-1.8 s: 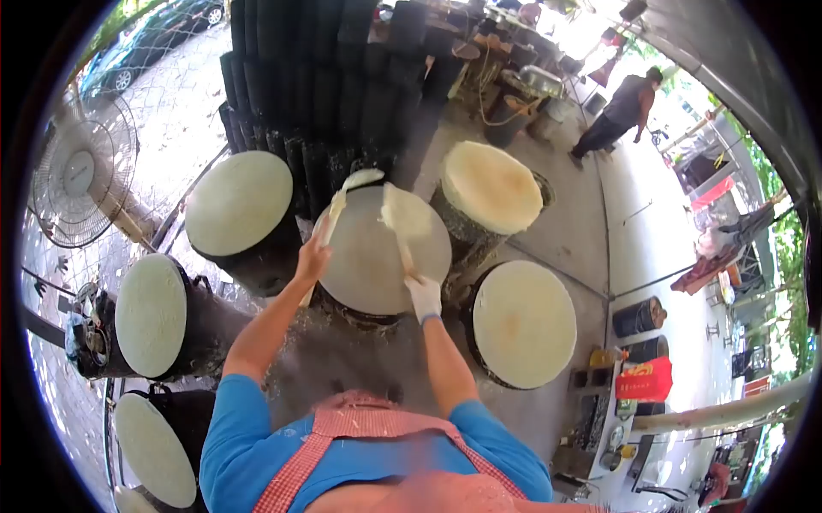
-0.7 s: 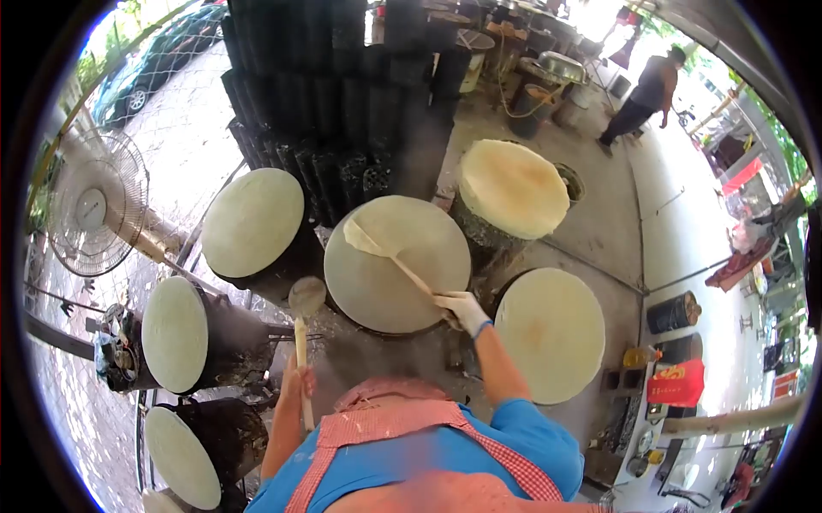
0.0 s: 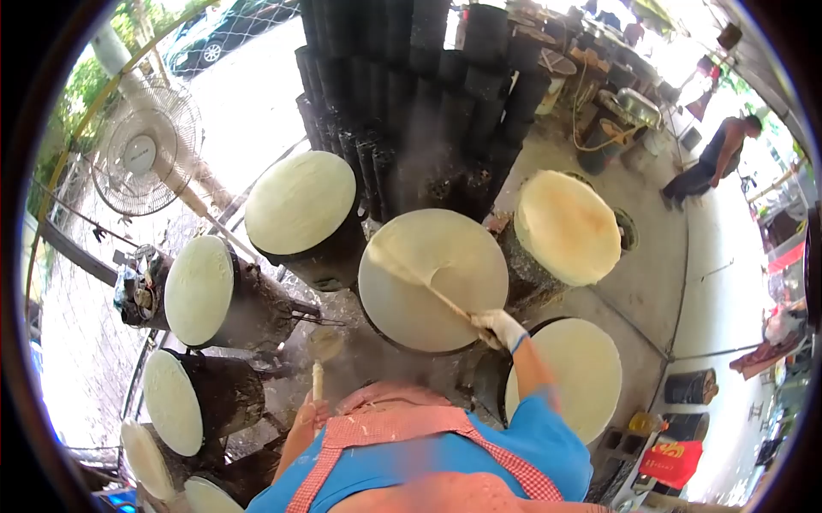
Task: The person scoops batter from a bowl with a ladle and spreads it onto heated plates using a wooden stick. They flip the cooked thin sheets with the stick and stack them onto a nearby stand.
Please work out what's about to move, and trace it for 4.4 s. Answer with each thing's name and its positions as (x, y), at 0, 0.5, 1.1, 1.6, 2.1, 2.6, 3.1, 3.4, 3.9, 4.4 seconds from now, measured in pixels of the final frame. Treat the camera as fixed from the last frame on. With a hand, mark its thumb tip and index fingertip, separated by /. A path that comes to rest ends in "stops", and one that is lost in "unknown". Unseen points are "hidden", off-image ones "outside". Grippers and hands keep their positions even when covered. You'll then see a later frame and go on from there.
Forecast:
metal ladle with wooden handle: (319, 377) (312, 393) (305, 407) (281, 406) (262, 424) (273, 421) (301, 409) (318, 406) (303, 413) (292, 399)
flat wooden spreading stick: (434, 291) (441, 289) (404, 268) (447, 362) (392, 370) (406, 369) (479, 345) (483, 341) (461, 333) (487, 312)
left hand: (321, 399)/(319, 388) (320, 414)/(315, 403) (313, 435)/(309, 424) (283, 424)/(283, 411) (257, 447)/(266, 428) (267, 441)/(262, 450) (291, 434)/(282, 442) (315, 426)/(305, 434) (293, 431)/(290, 443) (285, 412)/(276, 421)
right hand: (474, 318)/(471, 317) (487, 310)/(481, 305) (459, 282)/(459, 282) (454, 428)/(459, 423) (388, 399)/(395, 392) (410, 398)/(419, 395) (478, 378)/(481, 376) (478, 380)/(485, 373) (471, 359)/(471, 354) (485, 341)/(490, 340)

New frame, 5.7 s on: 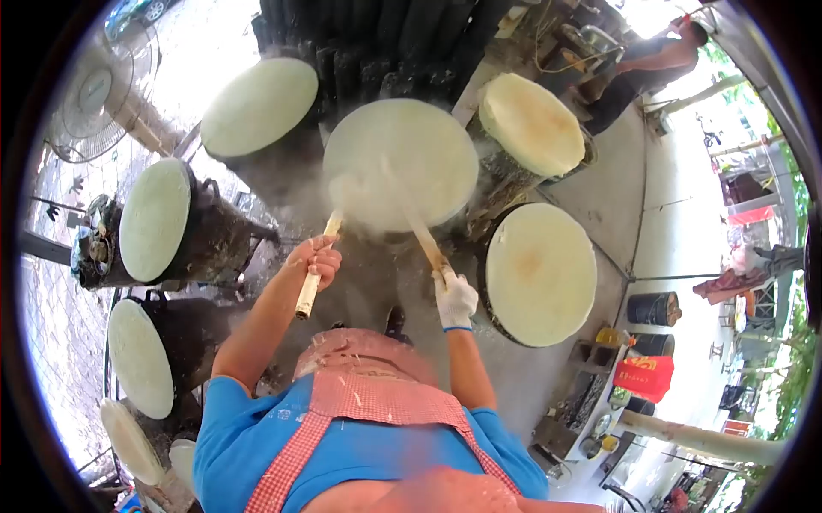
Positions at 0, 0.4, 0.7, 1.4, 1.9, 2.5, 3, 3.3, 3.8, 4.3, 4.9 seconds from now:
metal ladle with wooden handle: (327, 237) (440, 159) (448, 150) (347, 214) (411, 364) (399, 384) (405, 399) (420, 411) (403, 411) (339, 406) (351, 365)
flat wooden spreading stick: (417, 224) (490, 196) (478, 187) (504, 217) (554, 389) (602, 345) (607, 252) (614, 245) (630, 228) (705, 283) (662, 98)
thin round cooked sheet: (541, 274) (541, 274) (541, 274) (541, 274) (541, 274) (541, 274) (541, 274) (536, 274) (554, 289) (578, 314) (646, 226)
left hand: (330, 235)/(324, 245) (446, 159)/(442, 163) (455, 153)/(453, 156) (341, 221)/(330, 234) (398, 370)/(419, 371) (388, 393)/(380, 407) (396, 412)/(408, 405) (414, 420)/(420, 425) (396, 421)/(399, 432) (335, 416)/(331, 431) (348, 375)/(348, 389)
right hand: (440, 274)/(446, 266) (491, 253)/(493, 245) (484, 239)/(486, 235) (500, 281)/(511, 277) (543, 436)/(551, 434) (570, 379)/(567, 383) (596, 292)/(596, 294) (595, 288)/(593, 290) (608, 293)/(607, 292) (635, 330)/(636, 324) (680, 178)/(680, 178)

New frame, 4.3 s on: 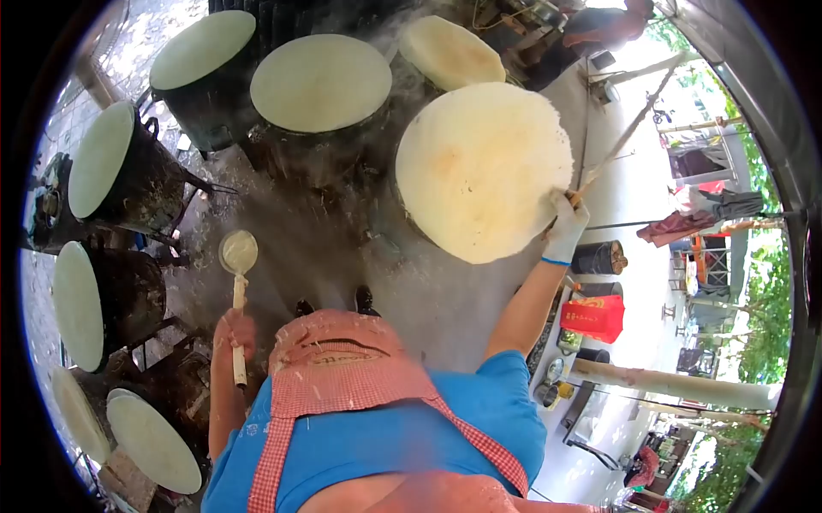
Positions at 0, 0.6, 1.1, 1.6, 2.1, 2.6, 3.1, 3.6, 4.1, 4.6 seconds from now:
metal ladle with wooden handle: (239, 295) (251, 242) (268, 221) (269, 228) (270, 218) (263, 331) (314, 483) (326, 484) outside outside
flat wooden spreading stick: (624, 136) (560, 0) (396, 37) (374, 3) (396, 16) (317, 32) (264, 473) (309, 470) outside outside
thin round cooked sheet: (484, 171) (547, 113) (457, 61) (447, 60) (457, 63) (442, 53) stops
left hand: (236, 308)/(231, 325) (247, 255)/(245, 268) (265, 237)/(277, 224) (268, 233)/(281, 218) (266, 234)/(279, 217) (267, 331)/(275, 337) (323, 480)/(327, 476) (318, 487)/(319, 486) outside outside
right hand: (556, 193)/(557, 189) (587, 65)/(589, 68) (439, 58)/(440, 58) (404, 39)/(411, 40) (434, 48)/(434, 50) (345, 58)/(346, 57) (251, 458)/(242, 448) (318, 455)/(309, 439) outside (352, 487)/(349, 479)

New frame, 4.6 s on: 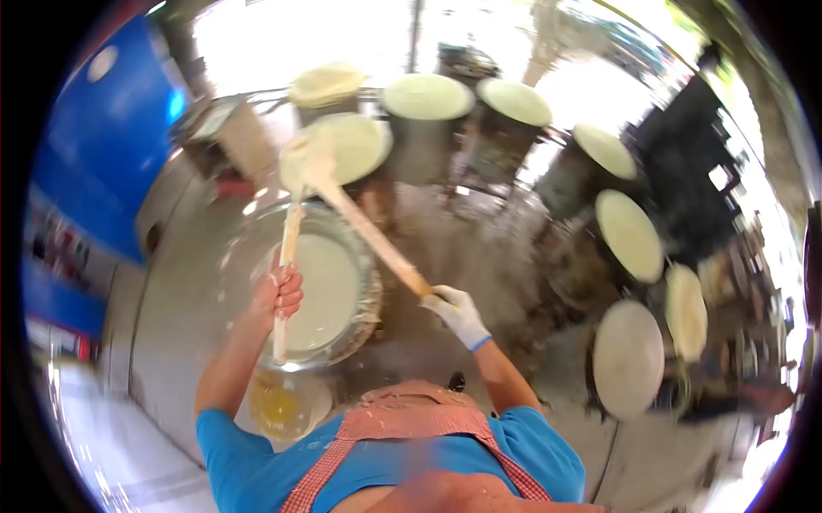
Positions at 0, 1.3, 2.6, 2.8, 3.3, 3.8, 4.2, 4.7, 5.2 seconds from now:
metal ladle with wooden handle: (293, 228) (671, 325) (585, 304) (564, 299) (543, 298) (527, 301) (513, 300) (517, 284) (525, 270)
flat wooden spreading stick: (370, 233) (642, 397) (643, 369) (653, 362) (635, 363) (635, 368) (627, 375) (607, 404) (587, 376)
left hand: (290, 264)/(290, 272) (655, 331)/(673, 318) (570, 319)/(581, 301) (552, 317)/(557, 298) (536, 320)/(535, 299) (523, 324)/(521, 301) (505, 322)/(505, 300) (511, 301)/(511, 282) (503, 271)/(501, 272)
right hand: (426, 300)/(425, 303) (620, 413)/(618, 418) (633, 407)/(629, 406) (642, 397)/(639, 394) (634, 401)/(631, 396) (642, 412)/(638, 408) (639, 414)/(635, 412) (614, 463)/(609, 460) (564, 394)/(565, 398)

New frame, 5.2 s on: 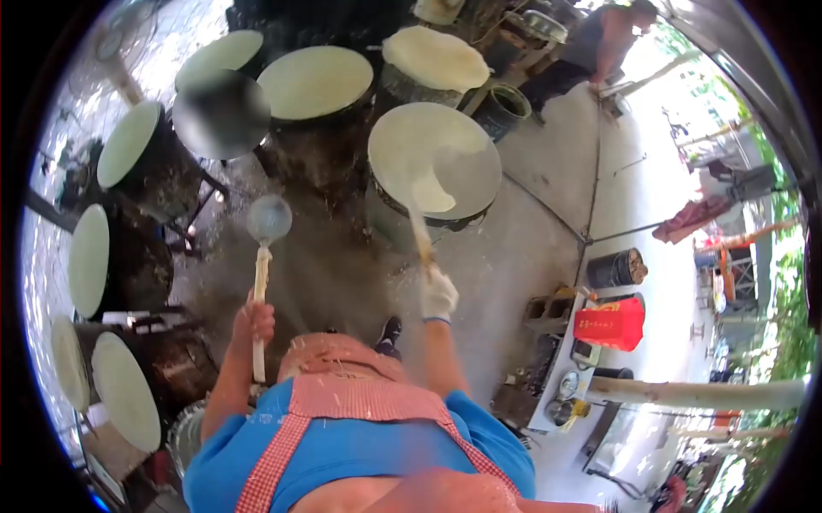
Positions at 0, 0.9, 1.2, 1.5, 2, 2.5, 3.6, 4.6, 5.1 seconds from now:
metal ladle with wooden handle: (262, 272) (295, 284) (313, 270) (338, 267) (326, 273) (301, 261) (335, 217) (195, 355) (223, 394)
flat wooden spreading stick: (420, 233) (482, 195) (490, 210) (487, 216) (452, 169) (503, 167) (392, 197) (113, 291) (150, 403)
left hand: (255, 301)/(254, 307) (286, 306)/(303, 290) (303, 295)/(320, 277) (334, 290)/(325, 303) (318, 289)/(318, 296) (297, 282)/(304, 269) (334, 227)/(336, 226) (203, 355)/(209, 355) (228, 389)/(230, 390)
right hand: (426, 271)/(431, 268) (475, 235)/(476, 238) (489, 245)/(488, 250) (490, 248)/(490, 251) (472, 205)/(475, 205) (502, 202)/(503, 204) (417, 254)/(429, 241) (134, 258)/(139, 248) (143, 346)/(125, 355)

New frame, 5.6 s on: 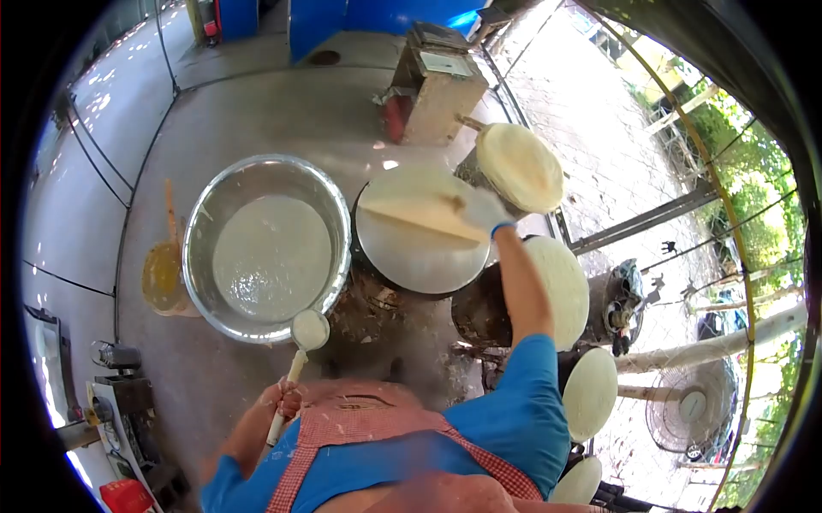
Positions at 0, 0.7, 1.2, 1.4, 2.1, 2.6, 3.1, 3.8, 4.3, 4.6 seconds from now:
metal ladle with wooden handle: (295, 368) (379, 329) (341, 324) (286, 319) (255, 314) (76, 246) (179, 288) (429, 239) (421, 196) (394, 178)
flat wooden spreading stick: (430, 195) (582, 180) (524, 154) (395, 186) (291, 301) (231, 161) (309, 293) (516, 297) (482, 224) (452, 222)
thin round cooked sheet: (424, 205) (521, 167) stops
left hand: (292, 381)/(294, 382) (374, 346)/(384, 339) (343, 339)/(347, 325) (290, 328)/(288, 319) (259, 308)/(257, 319) (84, 261)/(90, 241) (180, 305)/(179, 323) (426, 247)/(424, 247) (411, 217)/(416, 191) (381, 210)/(382, 178)
right hand: (458, 204)/(459, 197) (557, 194)/(554, 196) (529, 190)/(532, 193) (442, 203)/(444, 203) (320, 316)/(336, 310) (321, 255)/(325, 239) (360, 347)/(362, 338) (522, 361)/(531, 352) (482, 283)/(483, 278) (459, 256)/(456, 254)

